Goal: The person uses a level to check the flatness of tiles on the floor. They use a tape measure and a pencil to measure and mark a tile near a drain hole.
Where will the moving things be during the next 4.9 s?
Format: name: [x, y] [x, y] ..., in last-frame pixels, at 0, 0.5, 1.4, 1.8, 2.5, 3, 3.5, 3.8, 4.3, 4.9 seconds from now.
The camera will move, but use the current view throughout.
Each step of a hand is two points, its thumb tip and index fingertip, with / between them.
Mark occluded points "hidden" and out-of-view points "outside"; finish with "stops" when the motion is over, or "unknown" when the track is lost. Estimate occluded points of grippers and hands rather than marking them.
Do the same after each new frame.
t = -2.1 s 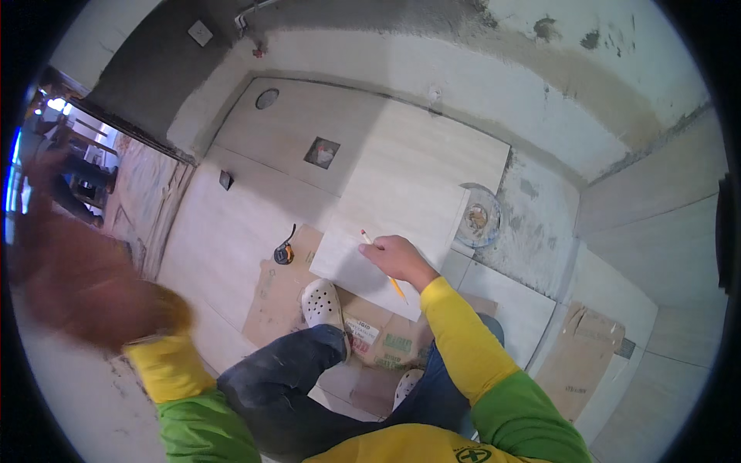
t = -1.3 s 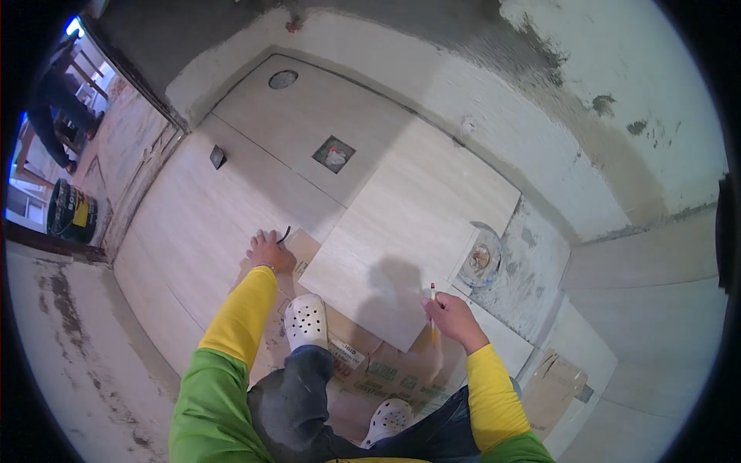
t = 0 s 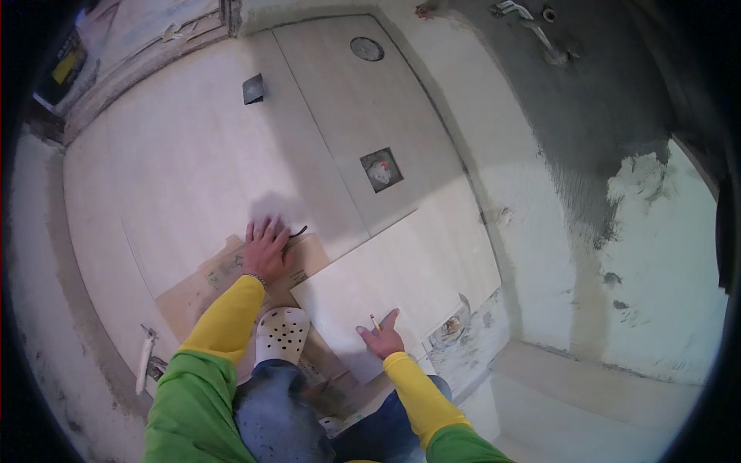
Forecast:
left hand: [290, 247]/[286, 226] [290, 252]/[287, 229] [426, 209]/[418, 183] [430, 206]/[421, 180] [475, 220]/[473, 213] [419, 252]/[424, 239] [342, 252]/[345, 233] [335, 230]/[335, 204] [352, 178]/[339, 154] [338, 197]/[331, 171]

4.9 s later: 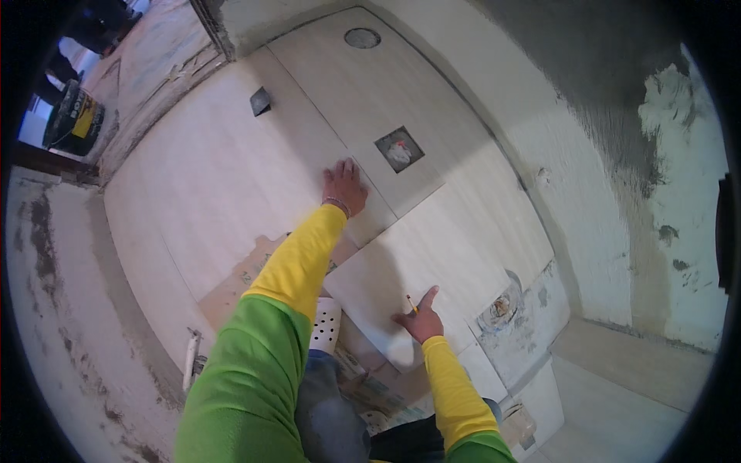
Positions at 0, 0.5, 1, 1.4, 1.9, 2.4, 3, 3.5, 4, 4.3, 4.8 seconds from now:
yellow pencil: [415, 309] [427, 297] [399, 366] [414, 340] [417, 356] [505, 344] [529, 354] [484, 351] [493, 351] [457, 355] [434, 361]
black and yellow tape measure: hidden hidden [293, 249] [389, 344] [403, 353] [354, 332] [344, 296] [359, 306] [338, 290] stops
left hand: [365, 186]/[353, 163] [338, 239]/[330, 215] [308, 253]/[311, 241] [385, 312]/[391, 317] [395, 344]/[402, 330] [325, 294]/[328, 291] [328, 271]/[326, 265] [339, 288]/[337, 283] [344, 292]/[341, 286] [345, 289]/[341, 285] [343, 285]/[341, 282]
right hand: [396, 316]/[441, 288] [410, 304]/[433, 282] [392, 368]/[392, 359] [406, 334]/[403, 341] [404, 350]/[403, 351] [514, 325]/[509, 327] [536, 334]/[530, 345] [475, 350]/[478, 354] [483, 348]/[486, 354] [449, 359]/[453, 357] [425, 371]/[430, 367]

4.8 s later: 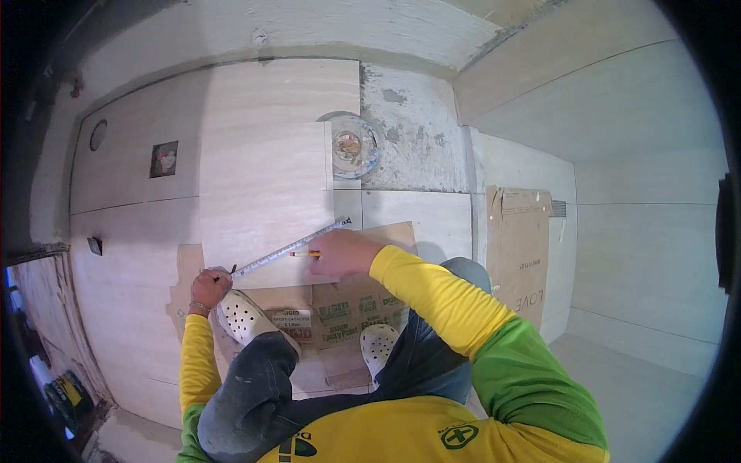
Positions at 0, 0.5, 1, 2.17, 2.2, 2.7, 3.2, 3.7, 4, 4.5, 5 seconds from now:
yellow pencil: [314, 253] [318, 255] [341, 174] [424, 135] [425, 136] [454, 145] [426, 138] [418, 138] [415, 138] stops
black and yellow tape measure: [219, 281] [219, 280] [222, 278] [374, 291] [375, 291] [397, 284] [378, 292] [379, 293] [378, 294] [389, 301] [386, 297]
left hand: [227, 276]/[227, 275] [229, 273]/[227, 273] [225, 262]/[222, 269] [383, 266]/[379, 272] [390, 265]/[385, 272] [392, 264]/[393, 267] [386, 269]/[382, 276] [374, 271]/[369, 271] [374, 269]/[369, 271] [388, 281]/[387, 285] [381, 278]/[379, 278]
right hand: [311, 270]/[323, 261] [316, 268]/[327, 262] [320, 175]/[334, 182] [419, 105]/[418, 113] [426, 108]/[425, 116] [436, 110]/[435, 120] [413, 110]/[414, 118] [404, 108]/[405, 120] stops

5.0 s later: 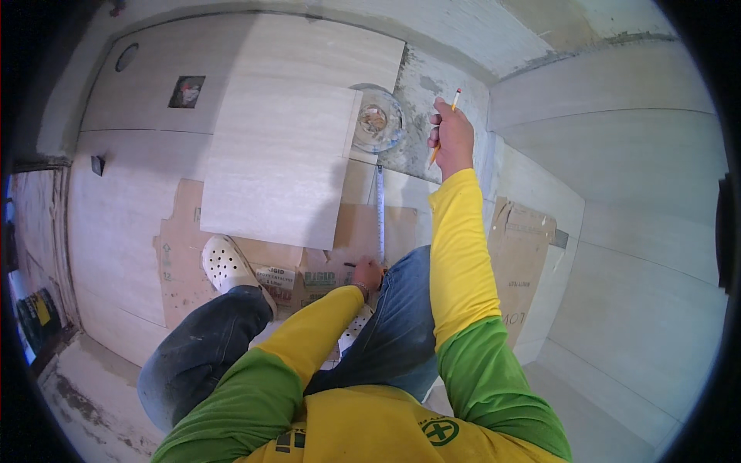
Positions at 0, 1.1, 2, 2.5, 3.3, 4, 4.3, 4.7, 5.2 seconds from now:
yellow pencil: [445, 127] [460, 137] [460, 139] [460, 138] [457, 136] stops
black and yellow tape measure: [375, 279] [376, 261] stops
left hand: [375, 259]/[373, 259] [369, 239]/[365, 240] stops
right hand: [441, 98]/[441, 109] [456, 105]/[454, 116] stops

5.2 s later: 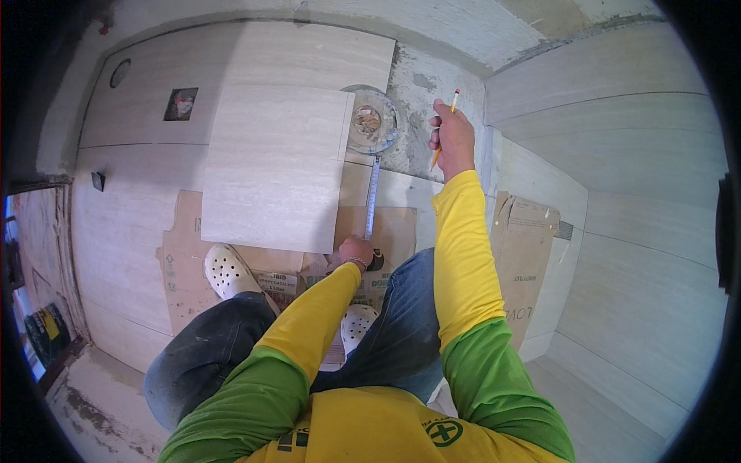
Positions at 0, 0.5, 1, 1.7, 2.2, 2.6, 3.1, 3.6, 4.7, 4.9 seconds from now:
yellow pencil: [445, 130] [446, 130] [445, 131] [446, 131] [443, 131] [436, 133] [402, 119] [329, 122] [319, 146] [281, 162]
black and yellow tape measure: [374, 259] [373, 259] [374, 260] [375, 260] [375, 260] [375, 259] [369, 242] [310, 195] [224, 261] [224, 276]
left hand: [365, 236]/[360, 241] [365, 236]/[360, 241] [365, 236]/[361, 242] [365, 236]/[360, 240] [365, 237]/[360, 241] [369, 237]/[365, 238] [366, 219]/[363, 218] [306, 162]/[311, 170] [226, 230]/[226, 239] [220, 250]/[217, 259]
right hand: [437, 98]/[436, 108] [438, 99]/[437, 109] [439, 98]/[438, 109] [439, 98]/[438, 108] [435, 99]/[434, 109] [425, 103]/[426, 114] [385, 108]/[389, 120] [312, 119]/[312, 123] [292, 144]/[301, 148] [257, 162]/[266, 165]

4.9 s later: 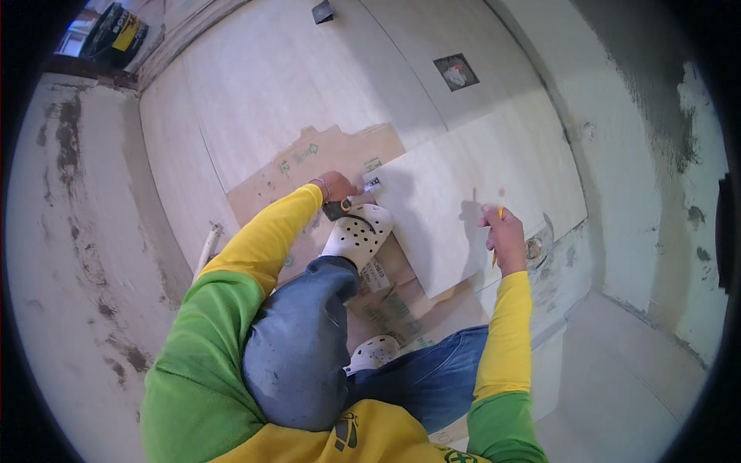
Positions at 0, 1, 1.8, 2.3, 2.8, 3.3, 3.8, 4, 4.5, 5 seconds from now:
yellow pencil: [499, 227] [450, 201] [407, 193] [409, 192] [410, 191] [411, 193] [449, 251] [459, 245] [463, 255] [442, 273]
black and yellow tape measure: [336, 208] [349, 213] [349, 214] [349, 214] [349, 215] [349, 215] [349, 214] [349, 213] [347, 203] [383, 212]
left hand: [360, 192]/[345, 191] [372, 187]/[358, 193] [373, 187]/[358, 194] [372, 187]/[358, 194] [373, 187]/[358, 194] [372, 188]/[357, 194] [372, 188]/[357, 195] [372, 187]/[359, 193] [357, 177]/[353, 185] [404, 183]/[404, 196]
right hand: [490, 207]/[485, 211] [449, 186]/[441, 193] [404, 190]/[405, 184] [404, 190]/[406, 184] [405, 187]/[407, 181] [408, 187]/[409, 184] [448, 246]/[443, 242] [456, 239]/[451, 237] [461, 246]/[455, 246] [440, 266]/[434, 280]

